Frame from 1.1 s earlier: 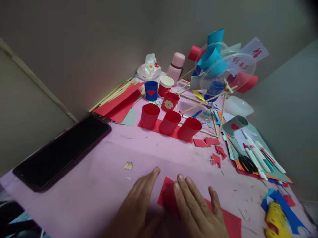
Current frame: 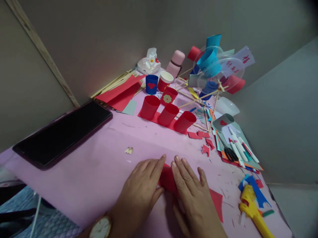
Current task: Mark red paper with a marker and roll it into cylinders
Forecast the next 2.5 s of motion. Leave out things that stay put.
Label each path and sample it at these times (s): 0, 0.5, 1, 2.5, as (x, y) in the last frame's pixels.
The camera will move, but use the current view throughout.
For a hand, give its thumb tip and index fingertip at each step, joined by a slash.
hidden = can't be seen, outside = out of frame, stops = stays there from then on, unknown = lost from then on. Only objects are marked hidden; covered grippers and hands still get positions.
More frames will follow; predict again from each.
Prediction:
left hand: (163, 183)/(168, 162) (158, 181)/(166, 162) (152, 175)/(157, 156) (145, 168)/(148, 152)
right hand: (183, 199)/(169, 165) (185, 199)/(171, 164) (182, 185)/(184, 148) (182, 185)/(181, 137)

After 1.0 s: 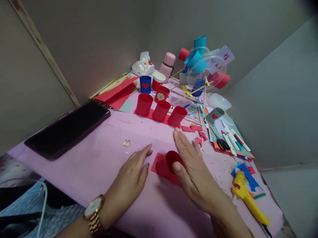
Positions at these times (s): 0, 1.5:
left hand: (147, 163)/(151, 147) (141, 158)/(144, 145)
right hand: (170, 165)/(172, 136) (166, 160)/(168, 126)

